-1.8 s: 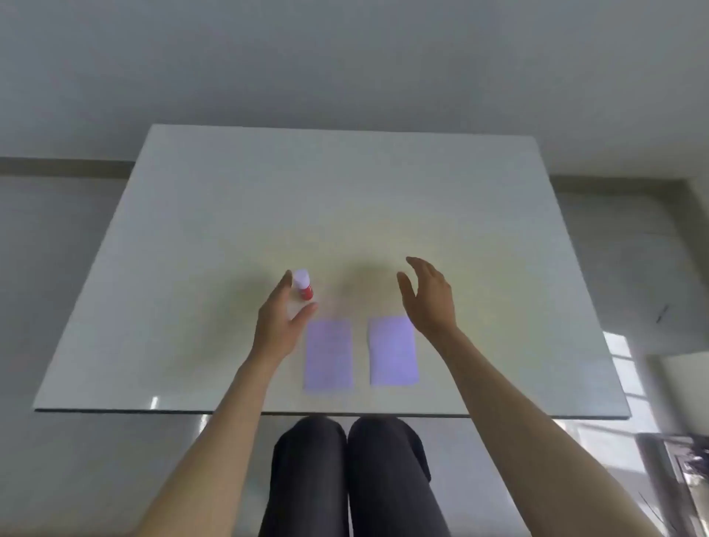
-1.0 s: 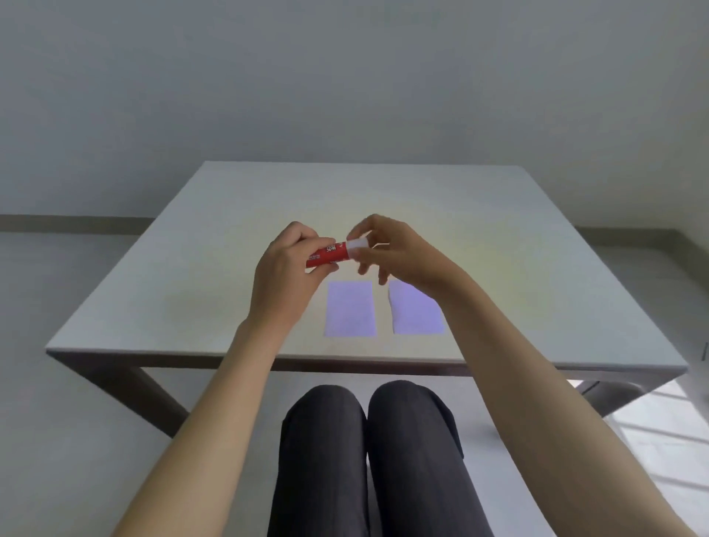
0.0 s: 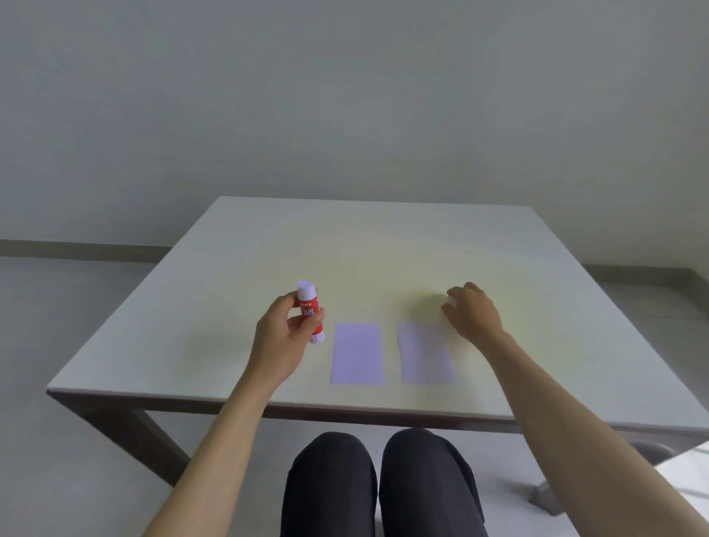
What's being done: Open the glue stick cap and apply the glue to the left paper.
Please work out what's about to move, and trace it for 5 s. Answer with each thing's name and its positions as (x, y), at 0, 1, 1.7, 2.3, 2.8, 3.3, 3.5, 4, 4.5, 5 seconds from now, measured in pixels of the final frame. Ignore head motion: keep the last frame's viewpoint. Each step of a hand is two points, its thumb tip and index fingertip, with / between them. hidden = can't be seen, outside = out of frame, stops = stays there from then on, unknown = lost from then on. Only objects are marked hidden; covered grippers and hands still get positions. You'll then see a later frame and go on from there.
red glue stick: (310, 312) (389, 288) (380, 287) (378, 299) (368, 324) (377, 327) (361, 357) (394, 337) (396, 371) (397, 334)
white glue stick cap: (404, 298) (451, 302) stops
left hand: (321, 308)/(319, 301) (404, 285)/(400, 283) (390, 282)/(392, 284) (382, 292)/(393, 300) (337, 367)/(337, 320) (340, 370)/(338, 323) stops
right hand: (453, 306)/(453, 301) (413, 293)/(396, 321) (398, 303)/(388, 314) (381, 314)/(387, 280) (374, 321)/(369, 315) (381, 323)/(376, 321) (365, 350)/(359, 353) (395, 336)/(392, 333) (399, 359)/(393, 370) (411, 325)/(400, 331)

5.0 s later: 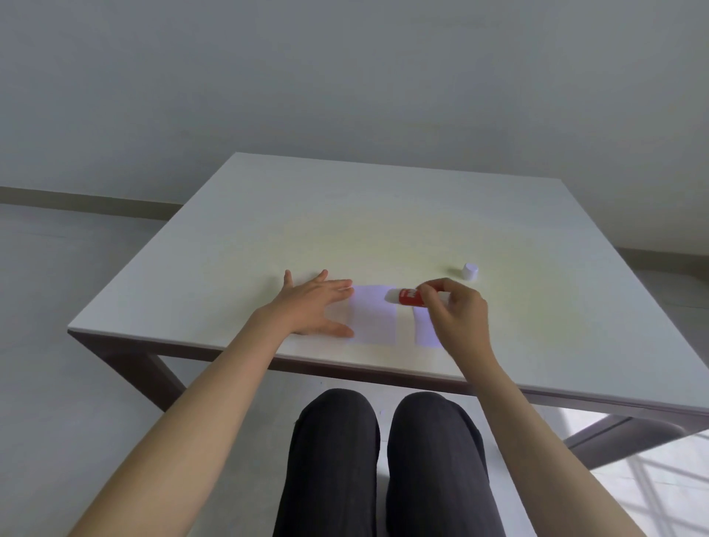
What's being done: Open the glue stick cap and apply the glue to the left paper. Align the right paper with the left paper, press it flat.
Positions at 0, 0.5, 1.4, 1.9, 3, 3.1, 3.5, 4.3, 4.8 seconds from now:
red glue stick: (413, 298) (402, 271) (340, 233) (338, 242) stops
lavender paper with a printed side: (374, 314) (374, 314) (374, 314) (377, 305) (445, 297) (447, 301) (446, 310) (404, 310) (404, 310)
left hand: (355, 333)/(353, 286) (356, 329)/(353, 285) (344, 237)/(342, 247) (347, 252)/(332, 236) (424, 301)/(412, 296) (426, 303)/(402, 294) (424, 310)/(399, 295) (399, 319)/(399, 287) (391, 333)/(388, 284)
right hand: (428, 289)/(417, 295) (416, 273)/(402, 276) (341, 380)/(362, 340) (390, 337)/(387, 339) (469, 313)/(470, 312) (468, 318)/(473, 314) (464, 326)/(474, 315) (434, 323)/(424, 305) (403, 311)/(411, 277)

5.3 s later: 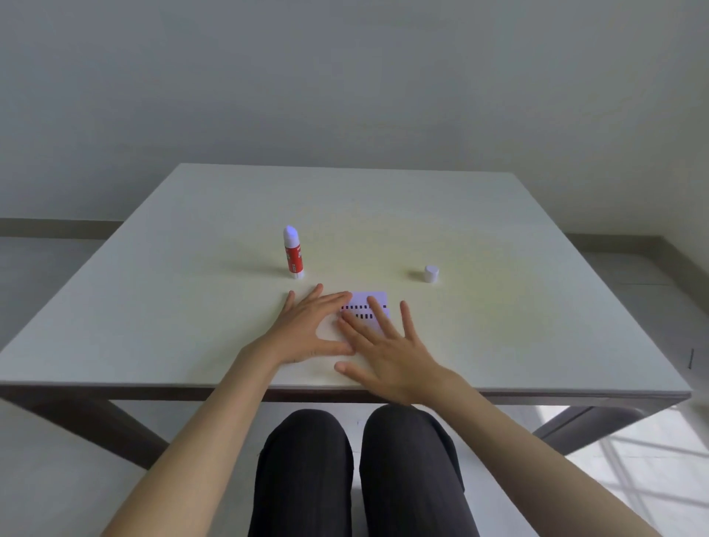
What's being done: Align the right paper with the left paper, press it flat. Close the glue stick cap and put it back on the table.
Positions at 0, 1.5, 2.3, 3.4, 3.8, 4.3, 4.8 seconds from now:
red glue stick: (294, 255) (294, 255) (357, 252) (347, 253) (313, 257) (324, 288) (340, 293)
white glue stick cap: (431, 273) (431, 273) (431, 273) (431, 273) (413, 279) (384, 287) (365, 287)
left hand: (354, 348)/(350, 291) (305, 259)/(294, 255) (361, 244)/(372, 238) (351, 247)/(359, 237) (325, 262)/(321, 256) (344, 295)/(342, 275) (356, 297)/(351, 281)
right hand: (339, 364)/(340, 313) (435, 297)/(436, 276) (372, 283)/(361, 285) (359, 276)/(365, 277) (400, 267)/(412, 229) (390, 283)/(386, 270) (366, 283)/(359, 283)

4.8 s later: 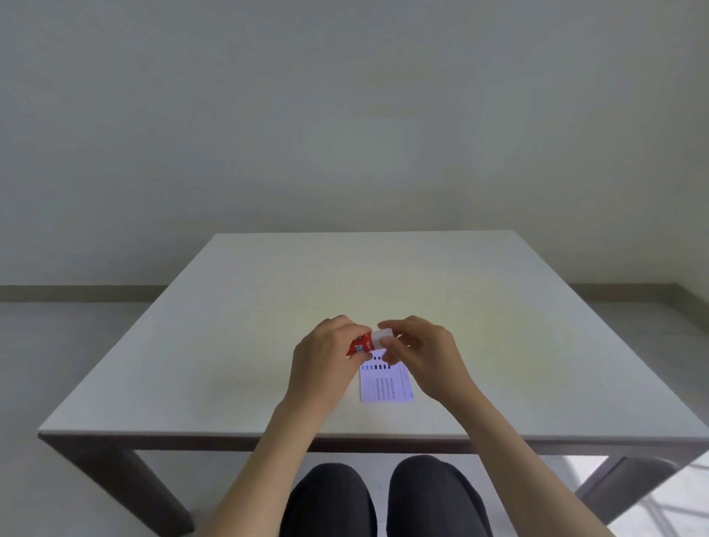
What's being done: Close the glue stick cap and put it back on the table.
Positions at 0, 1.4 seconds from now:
red glue stick: (360, 344) (320, 312)
white glue stick cap: (382, 338) (320, 296)
left hand: (374, 346)/(370, 332) (341, 310)/(315, 310)
right hand: (383, 334)/(377, 334) (394, 365)/(376, 404)

